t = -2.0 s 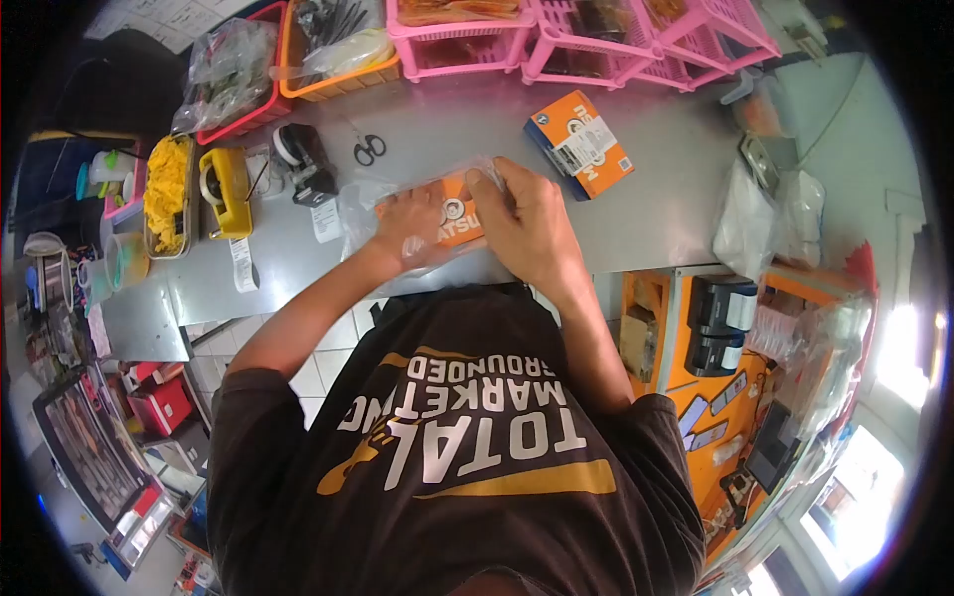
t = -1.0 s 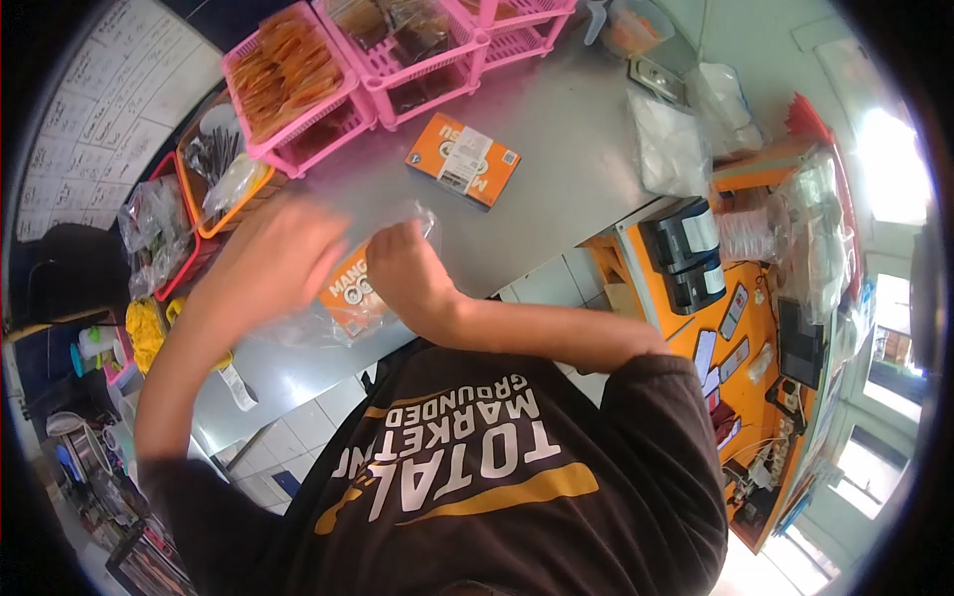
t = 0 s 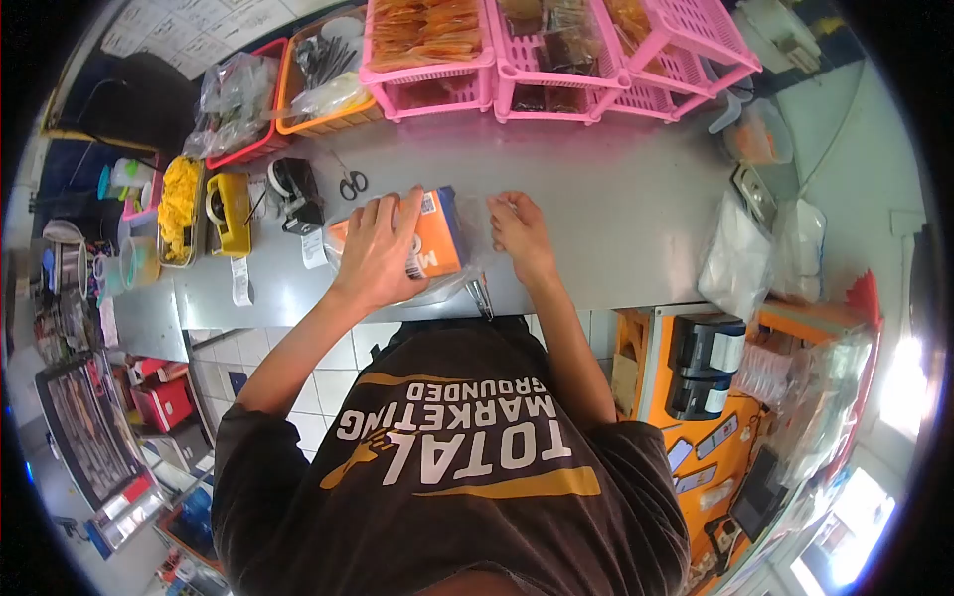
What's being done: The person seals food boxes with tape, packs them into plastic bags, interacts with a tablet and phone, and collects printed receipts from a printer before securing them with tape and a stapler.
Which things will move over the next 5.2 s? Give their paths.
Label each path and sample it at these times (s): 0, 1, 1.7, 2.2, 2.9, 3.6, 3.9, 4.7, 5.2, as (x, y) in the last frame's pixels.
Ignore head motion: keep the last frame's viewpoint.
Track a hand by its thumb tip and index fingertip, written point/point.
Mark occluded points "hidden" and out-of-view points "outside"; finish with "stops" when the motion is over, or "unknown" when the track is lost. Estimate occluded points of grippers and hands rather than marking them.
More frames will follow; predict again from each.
orange food box with receipt: (413, 235) (411, 249) (434, 258) stops
large clear plastic bag: (435, 259) (409, 274) (344, 253) (350, 244) (350, 244) (350, 244) (350, 244) (377, 268) (392, 278)
small metal stapler: (480, 297) (466, 172) (430, 153) stops
small clear plastic bag: (325, 97) (325, 97) (325, 97) (355, 2) (376, 157) (348, 140) (358, 99) (342, 183) (469, 259)
left hand: (422, 271)/(417, 187) (352, 328)/(354, 275) (251, 281)/(256, 261) (305, 110)/(296, 98) (310, 106)/(310, 106) (299, 89)/(293, 81) (323, 105)/(318, 87) (285, 218)/(286, 198) (490, 275)/(502, 265)
right hand: (488, 199)/(492, 202) (476, 183)/(480, 162) (284, 121)/(288, 101) outside (329, 101)/(331, 89) (310, 91)/(315, 81) (320, 60)/(328, 59) (387, 213)/(410, 191) (345, 310)/(357, 302)

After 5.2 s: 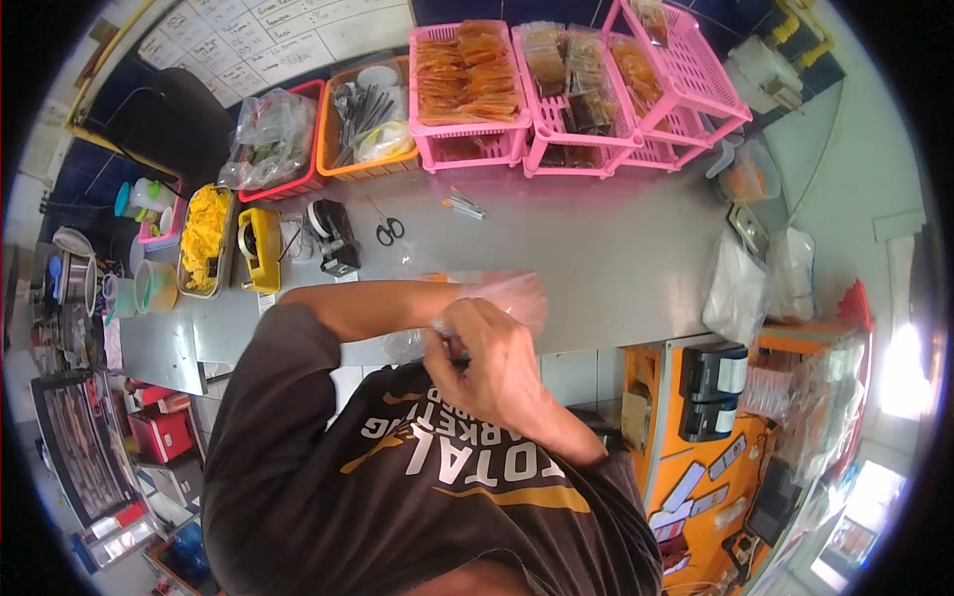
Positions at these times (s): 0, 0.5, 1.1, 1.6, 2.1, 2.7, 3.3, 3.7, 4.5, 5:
orange food box: hidden hidden hidden hidden hidden hidden hidden (390, 347) (394, 373) (410, 313)
orange food box with receipt: (455, 283) (455, 283) (455, 283) (455, 283) (455, 283) (500, 301) (497, 307) (447, 323) (445, 336) (451, 299)
large clear plastic bag: (455, 316) (492, 327) (501, 330) (512, 312) (517, 305) (498, 290) (499, 307) (433, 329) (422, 350) (443, 299)
small clear plastic bag: (504, 302) (530, 303) (537, 303) hidden hidden hidden hidden hidden hidden hidden
left hand: (533, 315)/(541, 306) (551, 340)/(540, 331) (543, 332)/(542, 327) (485, 335)/(501, 325) (504, 329)/(519, 271) (504, 300)/(506, 277) (453, 323)/(450, 277) (416, 288)/(438, 280) (413, 279)/(464, 289) (292, 232)/(290, 225)
right hand: (436, 338)/(450, 330) (570, 313)/(582, 320) (583, 301)/(585, 305) (550, 307)/(550, 300) (490, 318)/(501, 293) (489, 327)/(536, 262) (489, 278)/(486, 267) (482, 267)/(469, 303) (426, 239)/(441, 310) (493, 224)/(490, 264)

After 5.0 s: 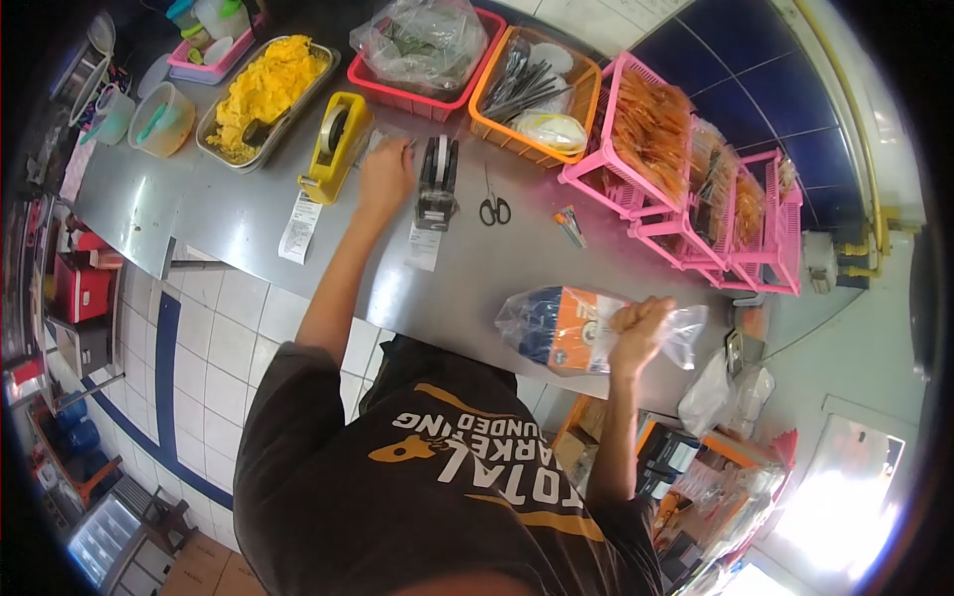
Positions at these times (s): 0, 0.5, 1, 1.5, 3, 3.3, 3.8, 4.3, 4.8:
orange food box: (537, 325) (488, 304) hidden hidden hidden hidden hidden hidden hidden
orange food box with receipt: (581, 331) (539, 314) (533, 307) (541, 316) stops
large clear plastic bag: (581, 329) (536, 313) (540, 303) (556, 298) hidden (540, 286) stops
left hand: (408, 154)/(408, 144) (416, 139)/(419, 139) (548, 254)/(549, 259) (549, 286)/(549, 276) unknown
right hand: (672, 302)/(643, 325) (577, 288)/(568, 292) (566, 279)/(568, 279) (577, 283)/(576, 285) unknown

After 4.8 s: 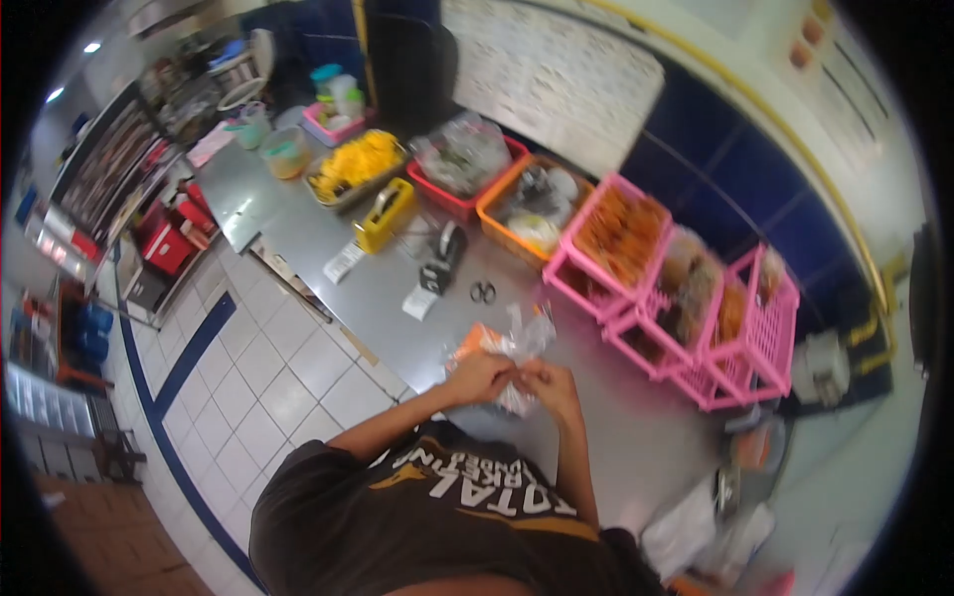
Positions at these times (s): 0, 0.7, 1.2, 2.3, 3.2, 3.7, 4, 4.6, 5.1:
orange food box with receipt: (489, 355) (489, 355) (503, 371) (652, 457) stops
large clear plastic bag: (504, 362) (505, 363) (516, 382) (648, 457) stops
long white receipt: hidden hidden hidden (638, 585) outside outside (515, 506) (348, 300) (359, 269)
left hand: (509, 377)/(509, 375) (500, 374)/(495, 376) (497, 365)/(510, 344) (596, 595)/(618, 595) (590, 585)/(612, 592) (589, 582)/(604, 581) (498, 513)/(515, 506) (343, 293)/(348, 299) (351, 265)/(354, 271)
right hand: (522, 374)/(519, 373) (503, 387)/(505, 389) (532, 380)/(537, 374) outside outside outside (519, 515)/(521, 513) (360, 275)/(370, 272) (350, 223)/(375, 218)

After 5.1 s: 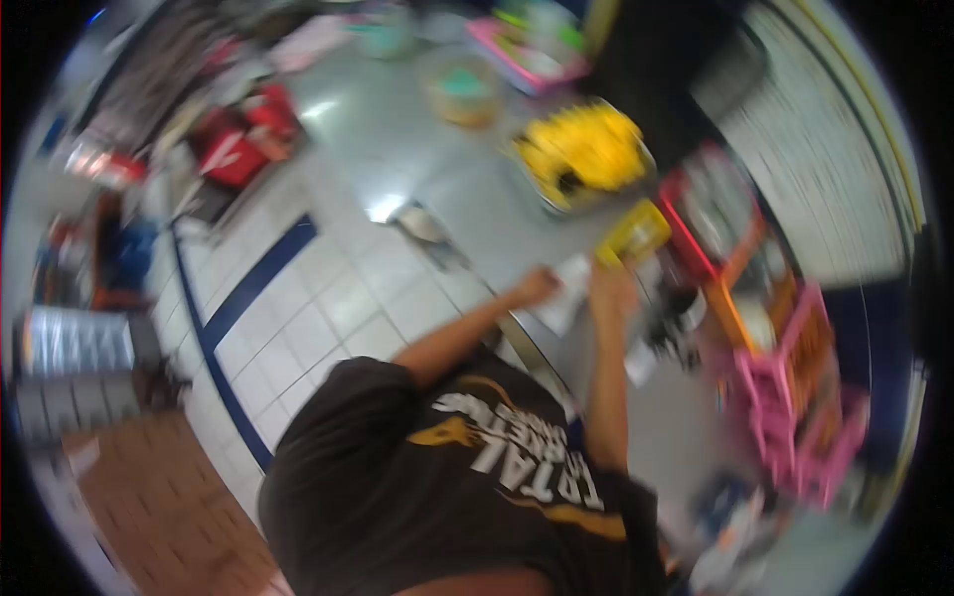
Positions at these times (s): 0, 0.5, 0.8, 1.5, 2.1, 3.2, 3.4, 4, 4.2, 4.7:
left hand: (559, 288)/(555, 290) (556, 285)/(553, 291) (558, 284)/(554, 289) (528, 317)/(520, 321) (516, 317)/(506, 340) (510, 323)/(496, 324) (527, 317)/(528, 304) (627, 471)/(639, 470) (630, 555)/(639, 555) outside
right hand: (595, 259)/(624, 259) (615, 252)/(648, 257) (611, 250)/(644, 253) (539, 326)/(550, 335) (540, 330)/(538, 337) (532, 331)/(533, 346) (529, 340)/(532, 351) (644, 553)/(641, 553) outside outside

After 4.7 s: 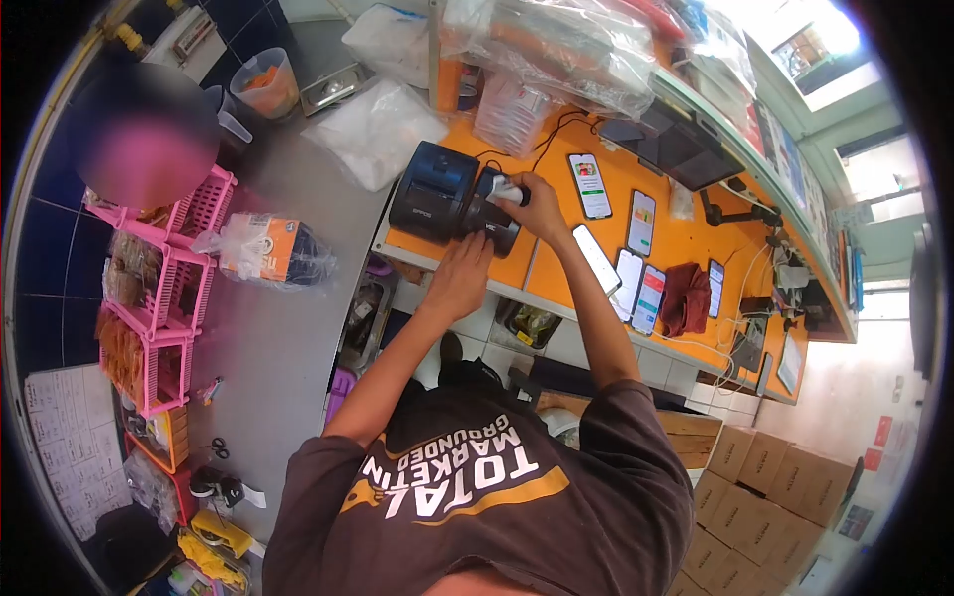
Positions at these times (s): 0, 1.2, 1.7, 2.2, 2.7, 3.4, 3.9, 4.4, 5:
short white receipt: (505, 191) (311, 412) (258, 509) (261, 532) (257, 504) (256, 503) (253, 505) stops
left hand: (482, 276)/(487, 242) (320, 431)/(324, 420) (270, 519)/(268, 509) (270, 538)/(269, 529) (261, 513)/(267, 505) (258, 507)/(265, 503) (254, 509)/(263, 505) (258, 508)/(270, 509) (261, 513)/(249, 511)
right hand: (500, 201)/(511, 185) (301, 397)/(303, 394) (240, 501)/(240, 496) (243, 529)/(243, 525) (235, 512)/(223, 496) (228, 520)/(224, 503) (246, 506)/(246, 491) (254, 503)/(268, 501) (234, 516)/(220, 491)

